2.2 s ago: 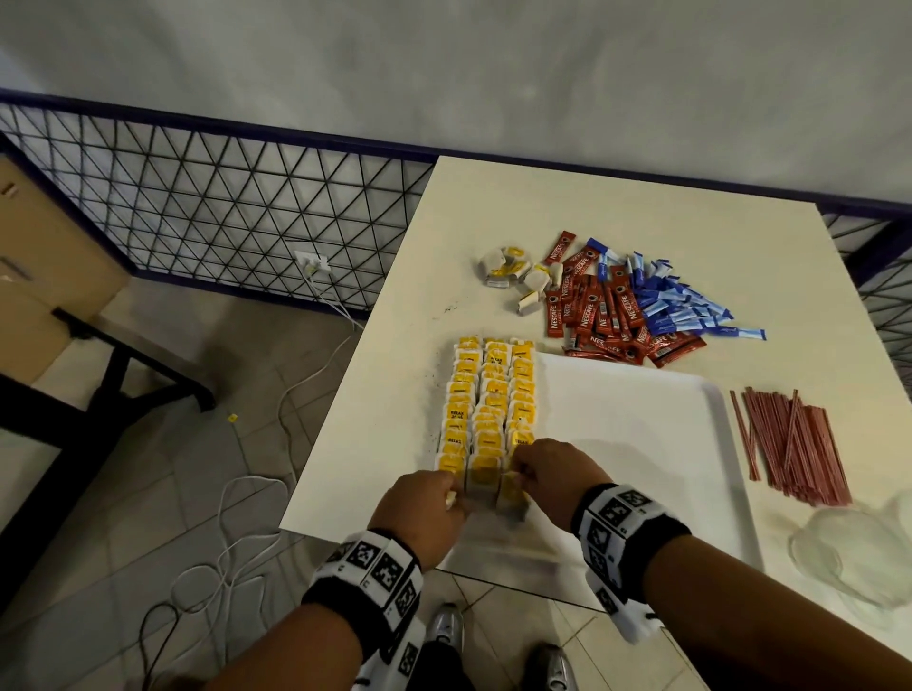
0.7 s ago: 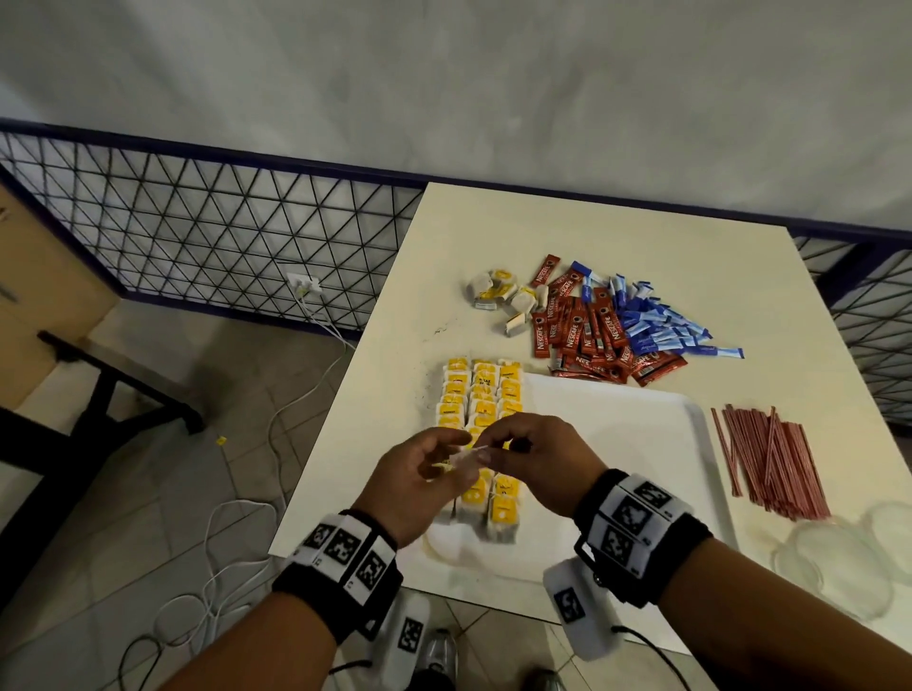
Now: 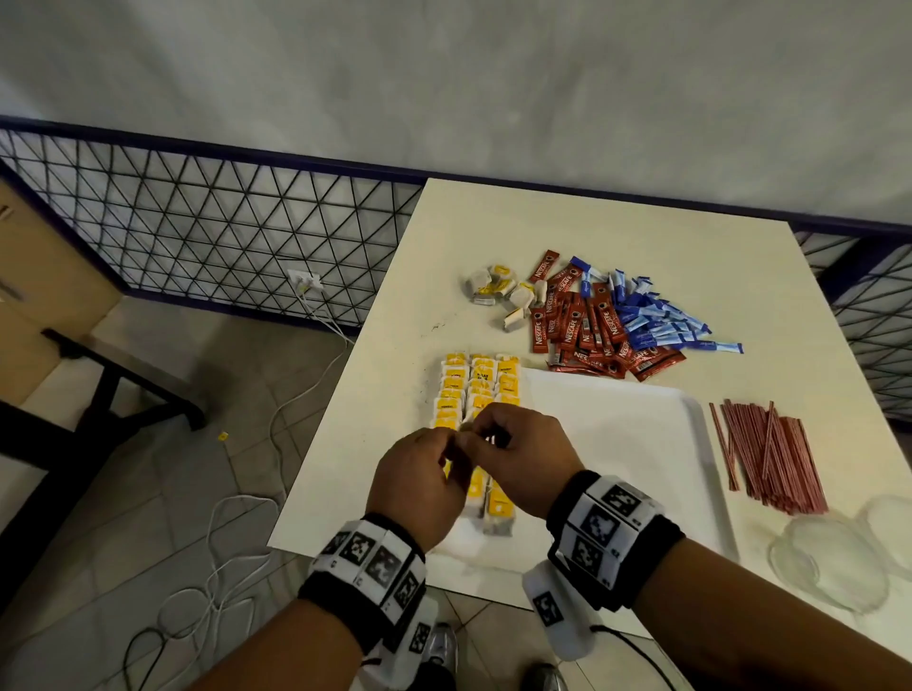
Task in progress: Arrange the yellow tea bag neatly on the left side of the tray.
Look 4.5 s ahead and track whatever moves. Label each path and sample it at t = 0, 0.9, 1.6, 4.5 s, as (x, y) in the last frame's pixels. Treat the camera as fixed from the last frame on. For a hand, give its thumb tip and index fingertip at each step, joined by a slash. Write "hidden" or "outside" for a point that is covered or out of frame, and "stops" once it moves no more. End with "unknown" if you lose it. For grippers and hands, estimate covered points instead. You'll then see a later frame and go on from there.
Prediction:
yellow-tagged tea bag: (459, 442) (469, 504) (464, 502) hidden
left hand: (468, 451)/(464, 450) (455, 507)/(457, 506) (451, 489)/(439, 476) unknown
right hand: (462, 432)/(473, 444) (503, 520)/(497, 511) (504, 486)/(510, 468) unknown

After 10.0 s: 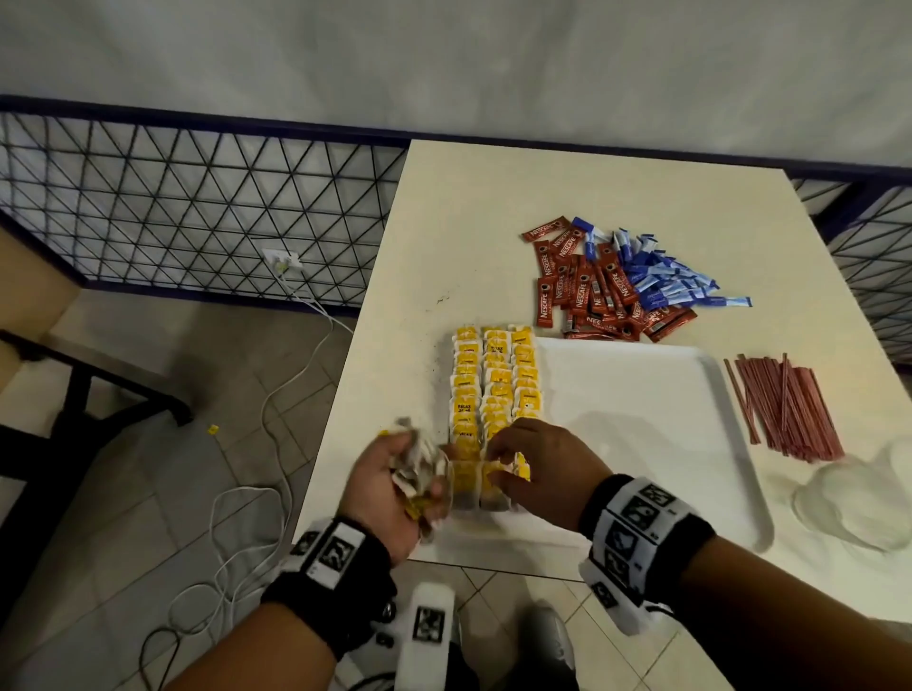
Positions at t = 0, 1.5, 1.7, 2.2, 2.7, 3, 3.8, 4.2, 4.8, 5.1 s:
bunch of yellow-tagged tea bags: (418, 470) (430, 390) (421, 393) (436, 417) (423, 464) (416, 470) (416, 472) (438, 487) (463, 492) (468, 480)
yellow-tagged tea bag: hidden (532, 432) (556, 423) (558, 419) (542, 505) (533, 501) (532, 495) (542, 510) stops
yellow-tagged tea bag: hidden hidden hidden hidden hidden hidden hidden hidden (482, 467) (481, 449)
left hand: (418, 435)/(440, 450) (405, 370)/(438, 378) (393, 370)/(423, 380) (423, 383)/(446, 391) (417, 433)/(435, 436) (408, 440)/(423, 448) (411, 444)/(426, 446) (434, 455)/(455, 468) (437, 399)/(492, 425) (445, 399)/(497, 409)
right hand: (492, 472)/(483, 457) (512, 434)/(527, 432) (528, 427)/(533, 423) (542, 406)/(554, 412) (533, 494)/(535, 499) (528, 494)/(528, 497) (537, 483)/(538, 471) (506, 460)/(509, 445) (490, 449)/(466, 429) (483, 444)/(480, 442)

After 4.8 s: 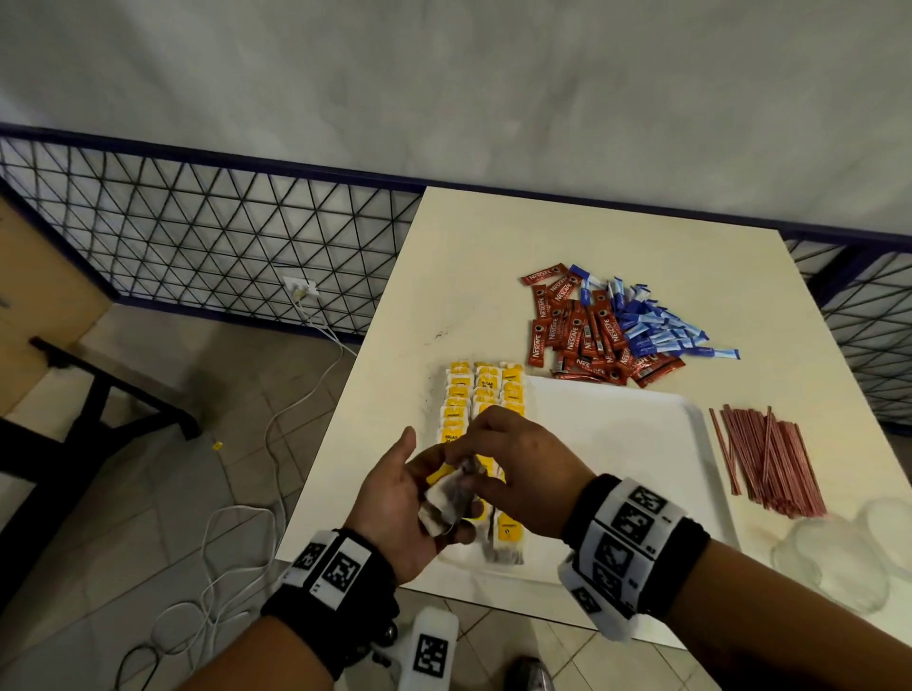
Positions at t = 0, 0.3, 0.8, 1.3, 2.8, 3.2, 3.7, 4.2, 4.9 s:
bunch of yellow-tagged tea bags: (435, 516) (442, 506) (447, 491) (437, 472) hidden hidden (447, 505) (445, 496) hidden
yellow-tagged tea bag: (450, 492) (451, 474) (454, 460) (467, 444) (473, 536) stops
yellow-tagged tea bag: hidden hidden hidden hidden hidden hidden hidden (462, 471) (456, 448)
left hand: (418, 426)/(467, 454) (427, 427)/(474, 440) (455, 446)/(464, 463) (440, 407)/(442, 466) (469, 526)/(453, 531) (470, 525)/(449, 517) (452, 447)/(466, 470) (417, 420)/(468, 435) (473, 447)/(474, 442)
right hand: (464, 476)/(443, 456) (456, 471)/(455, 469) (464, 435)/(451, 434) (472, 418)/(463, 414) (517, 555)/(507, 541) (515, 552)/(505, 540) (485, 491)/(474, 479) (458, 483)/(451, 443) (484, 419)/(514, 442)

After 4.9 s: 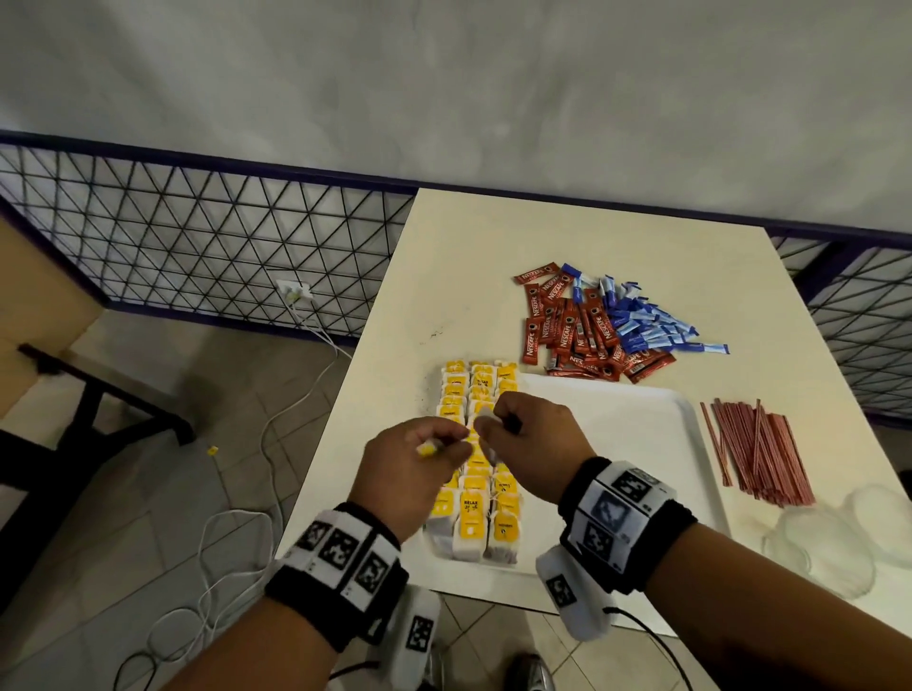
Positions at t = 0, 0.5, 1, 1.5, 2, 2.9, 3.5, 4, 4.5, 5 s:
bunch of yellow-tagged tea bags: hidden hidden hidden hidden hidden (399, 494) (416, 457) hidden hidden hidden
yellow-tagged tea bag: (453, 445) (438, 500) (437, 519) stops
yellow-tagged tea bag: hidden hidden hidden hidden hidden (398, 481) (437, 441) (496, 356) (548, 359) (531, 374)
left hand: (470, 443)/(470, 438) (442, 517)/(425, 524) (435, 536)/(432, 537) (435, 523)/(427, 531) (448, 525)/(456, 494) (387, 432)/(414, 466) (383, 372)/(450, 407) (507, 358)/(502, 347) (493, 351)/(487, 358) (474, 366)/(469, 370)
right hand: (480, 415)/(510, 437) (470, 478)/(488, 487) (503, 535)/(509, 541) (507, 539)/(509, 543) (507, 540)/(498, 522) (471, 476)/(468, 471) (438, 440)/(434, 416) (505, 349)/(510, 345) (554, 358)/(562, 365) (540, 370)/(543, 374)

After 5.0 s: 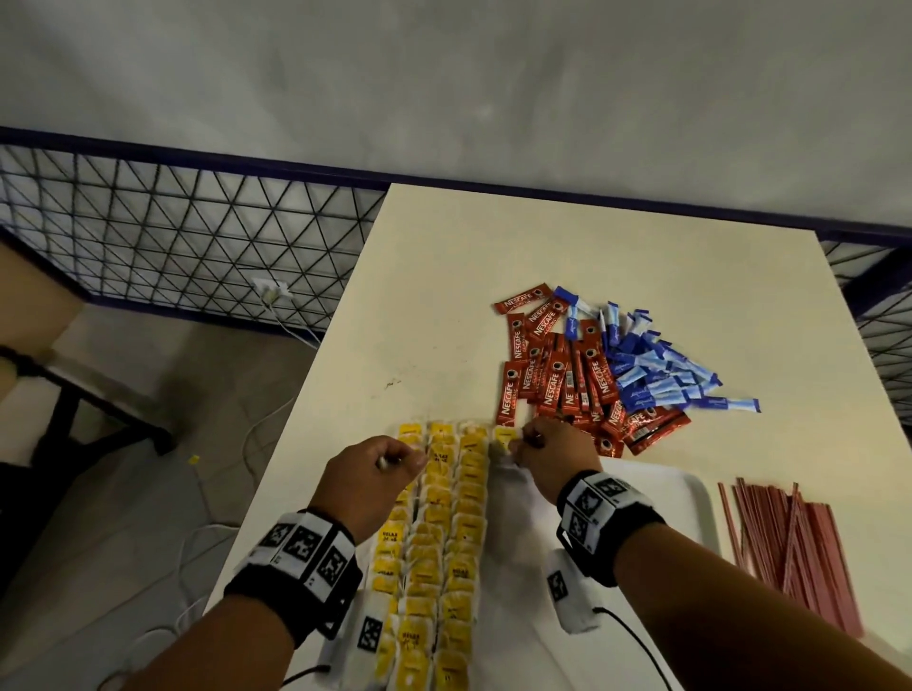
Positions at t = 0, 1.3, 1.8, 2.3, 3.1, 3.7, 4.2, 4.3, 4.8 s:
bunch of yellow-tagged tea bags: hidden (410, 447) (369, 477) hidden hidden hidden hidden hidden hidden
yellow-tagged tea bag: (504, 442) hidden (479, 437) (474, 442) (463, 452) stops
yellow-tagged tea bag: hidden hidden hidden (439, 452) (407, 598) (406, 586) (389, 567) (382, 573) (391, 585)
left hand: (422, 451)/(415, 458) (361, 379)/(430, 407) (335, 409)/(386, 438) (472, 456)/(456, 460) (417, 601)/(386, 621) (414, 589)/(377, 614) (395, 571)/(359, 603) (389, 576)/(352, 608) (400, 612)/(374, 618)
right hand: (514, 441)/(518, 445) (456, 408)/(448, 402) (504, 439)/(496, 424) (449, 439)/(451, 438) outside (442, 660)/(448, 633) (438, 630)/(437, 595) (452, 590)/(453, 539) (395, 577)/(396, 558)

